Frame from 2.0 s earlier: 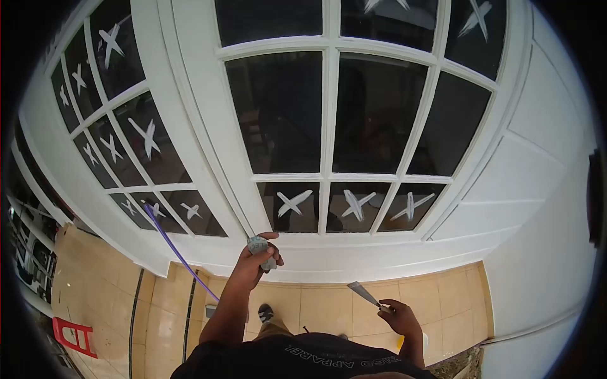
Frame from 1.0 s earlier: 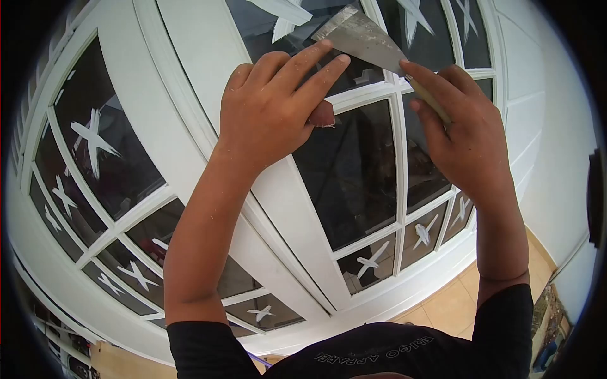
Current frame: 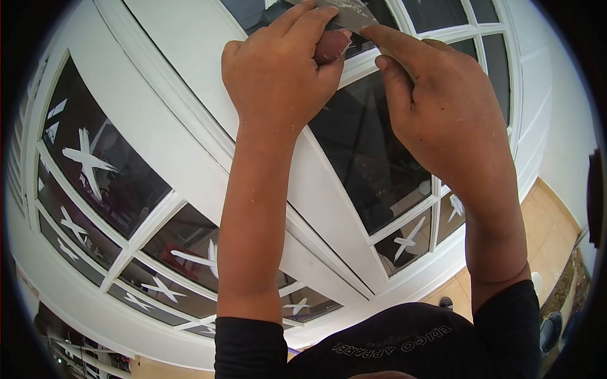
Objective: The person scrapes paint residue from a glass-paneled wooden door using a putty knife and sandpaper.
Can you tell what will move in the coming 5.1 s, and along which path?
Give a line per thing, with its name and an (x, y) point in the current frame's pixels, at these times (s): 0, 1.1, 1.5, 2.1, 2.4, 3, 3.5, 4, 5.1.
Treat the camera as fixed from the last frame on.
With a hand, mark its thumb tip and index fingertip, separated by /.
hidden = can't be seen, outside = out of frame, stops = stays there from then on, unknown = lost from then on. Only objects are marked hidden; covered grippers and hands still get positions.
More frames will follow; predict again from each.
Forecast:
metal putty knife with wooden handle: (358, 19) (341, 16) (341, 14) (340, 15) (338, 22) (334, 37) (331, 39) (318, 35) (318, 33)
folded piece of sandpaper: (332, 45) (328, 40) (332, 42) (332, 43) (324, 42) (319, 40) (313, 39) (298, 40) (299, 43)
left hand: (335, 41)/(327, 14) (324, 35)/(317, 12) (325, 42)/(320, 14) (326, 37)/(322, 12) (321, 35)/(316, 17) (312, 36)/(308, 25) (303, 44)/(298, 31) (298, 46)/(291, 43) (310, 47)/(295, 20)
right hand: (390, 57)/(373, 32) (375, 67)/(365, 45) (379, 62)/(367, 40) (379, 67)/(367, 40) (373, 79)/(363, 52) (362, 87)/(354, 60) (352, 90)/(347, 63) (342, 106)/(340, 67) (332, 106)/(330, 69)

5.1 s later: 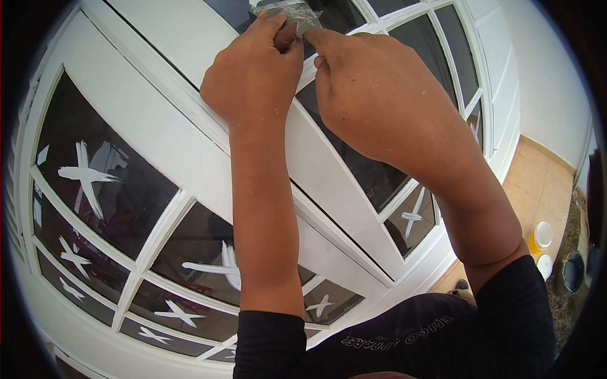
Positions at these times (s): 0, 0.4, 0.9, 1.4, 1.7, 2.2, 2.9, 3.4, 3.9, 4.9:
metal putty knife with wooden handle: (303, 22) (305, 20) (302, 13) (299, 15) (293, 7) (296, 12) (295, 7) (300, 14) (301, 7) (303, 6)
folded piece of sandpaper: (285, 36) (285, 36) (288, 36) (285, 36) (286, 35) (286, 38) (289, 36) (288, 36) (294, 38) (298, 38)
left hand: (295, 37)/(279, 17) (294, 39)/(276, 19) (297, 40)/(275, 20) (289, 39)/(270, 17) (283, 36)/(269, 14) (287, 38)/(272, 13) (285, 40)/(275, 17) (291, 37)/(278, 15) stops
right hand: (329, 69)/(319, 46) (333, 59)/(326, 41) (335, 45)/(325, 29) (337, 39)/(324, 27) (332, 60)/(333, 62) (349, 69)/(349, 76) (335, 62)/(336, 73) (355, 72)/(365, 100) (346, 70)/(351, 77) (328, 61)/(334, 66)

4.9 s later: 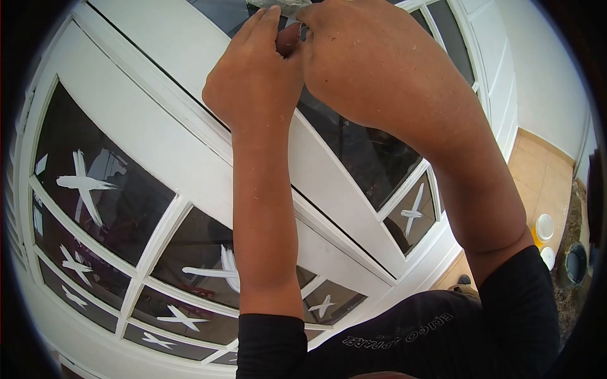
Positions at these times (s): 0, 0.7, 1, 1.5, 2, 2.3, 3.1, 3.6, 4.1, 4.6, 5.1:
metal putty knife with wooden handle: (290, 7) (289, 13) (299, 14) (302, 13) (301, 11) (300, 6) (303, 4) (436, 36) (525, 194) (532, 240) hidden
folded piece of sandpaper: (288, 39) (281, 39) (286, 40) (295, 43) (292, 43) (294, 43) (295, 44) (217, 48) (214, 46) (218, 7) (230, 21)
left hand: (284, 37)/(276, 17) (280, 38)/(267, 17) (280, 40)/(271, 15) (293, 42)/(275, 18) (290, 41)/(271, 16) (293, 42)/(273, 15) (293, 43)/(276, 20) (230, 27)/(219, 15) (209, 44)/outside outside/(197, 3) (238, 20)/(216, 25)
right hand: (316, 60)/(324, 66) (340, 62)/(350, 86) (344, 55)/(334, 42) (345, 51)/(331, 32) (337, 38)/(323, 22) (339, 37)/(327, 23) (346, 31)/(330, 15) (471, 92)/(456, 60) (513, 303)/(513, 299) (535, 248)/(534, 246) (540, 230)/(539, 230)

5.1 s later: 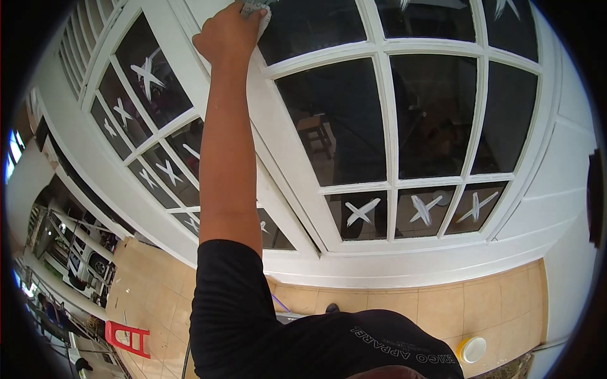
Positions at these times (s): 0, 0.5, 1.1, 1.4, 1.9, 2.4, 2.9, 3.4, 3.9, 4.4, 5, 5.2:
metal putty knife with wooden handle: hidden hidden hidden (449, 332) (449, 326) (448, 318) (454, 288) (423, 280) (398, 255) (424, 139) (313, 12) (313, 14)
folded piece of sandpaper: (256, 13) (246, 20) (297, 31) (263, 38) (305, 66) (361, 251) (344, 271) (337, 271) (319, 252) (267, 191) (248, 64) (248, 58)
left hand: (261, 15)/(246, 14) (252, 10)/(237, 13) (295, 28)/(284, 21) (267, 31)/(251, 24) (313, 46)/(268, 9) (365, 242)/(366, 237) (345, 263)/(346, 259) (335, 257)/(333, 254) (319, 248)/(324, 238) (277, 188)/(279, 185) (302, 36)/(287, 8) (302, 31)/(291, 9)
right hand: (457, 345)/(458, 344) (447, 350)/(442, 353) (450, 344)/(446, 348) (453, 342)/(450, 346) (445, 340)/(442, 344) (447, 332)/(445, 332) (461, 306)/(452, 301) (434, 293)/(428, 296) (401, 273)/(398, 273) (431, 200)/(434, 166) (356, 39)/(330, 16) (354, 40)/(327, 18)

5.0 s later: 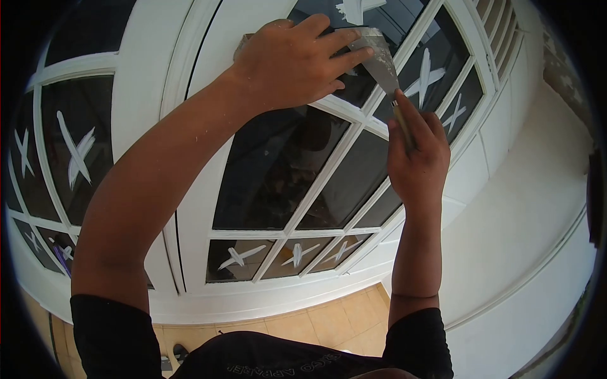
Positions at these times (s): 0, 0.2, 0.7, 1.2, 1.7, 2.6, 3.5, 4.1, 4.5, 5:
metal putty knife with wooden handle: (384, 74) (379, 73) (369, 73) (368, 72) (374, 75) (373, 71) (374, 69) (378, 69) (380, 67) (375, 69)
folded piece of sandpaper: (244, 45) (251, 38) stops
left hand: (334, 70)/(371, 48) (346, 70)/(362, 46) (336, 52)/(353, 44) (339, 51)/(354, 43) (338, 54)/(354, 43) (351, 71)/(356, 49) (348, 65)/(351, 44) (355, 65)/(360, 43) (355, 65)/(361, 44) (348, 62)/(356, 46)
right hand: (393, 122)/(396, 92) (387, 120)/(390, 90) (377, 120)/(377, 90) (381, 120)/(382, 91) (387, 119)/(385, 91) (384, 116)/(384, 90) (384, 107)/(384, 85) (390, 109)/(392, 84) (394, 112)/(394, 84) (386, 112)/(387, 84)

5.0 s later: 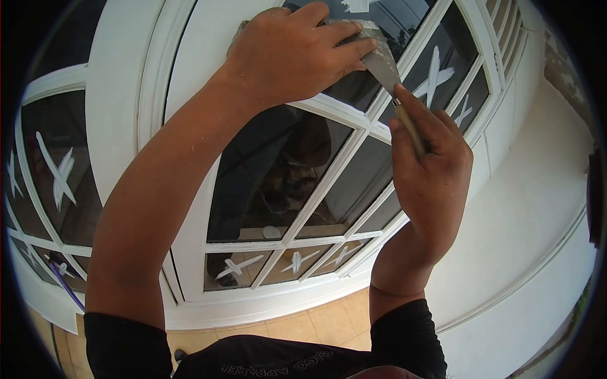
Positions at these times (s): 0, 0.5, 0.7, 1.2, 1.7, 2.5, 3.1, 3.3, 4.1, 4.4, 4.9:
metal putty knife with wooden handle: (386, 71) (380, 70) (378, 62) (364, 60) (364, 61) (393, 75) (390, 72) (388, 65) (392, 72) (389, 66) (389, 64)
left hand: (353, 61)/(363, 43) (346, 50)/(353, 39) (345, 49)/(353, 37) (330, 49)/(353, 32) (341, 43)/(347, 30) (354, 84)/(381, 47) (353, 90)/(372, 41) (352, 89)/(369, 37) (348, 86)/(383, 43) (350, 91)/(382, 43) (354, 86)/(377, 41)
right hand: (398, 122)/(400, 89) (391, 123)/(395, 93) (388, 115)/(391, 83) (367, 114)/(371, 81) (370, 113)/(375, 80) (404, 112)/(409, 93) (400, 109)/(403, 89) (400, 105)/(403, 84) (405, 111)/(409, 89) (397, 109)/(402, 87) (397, 103)/(402, 83)

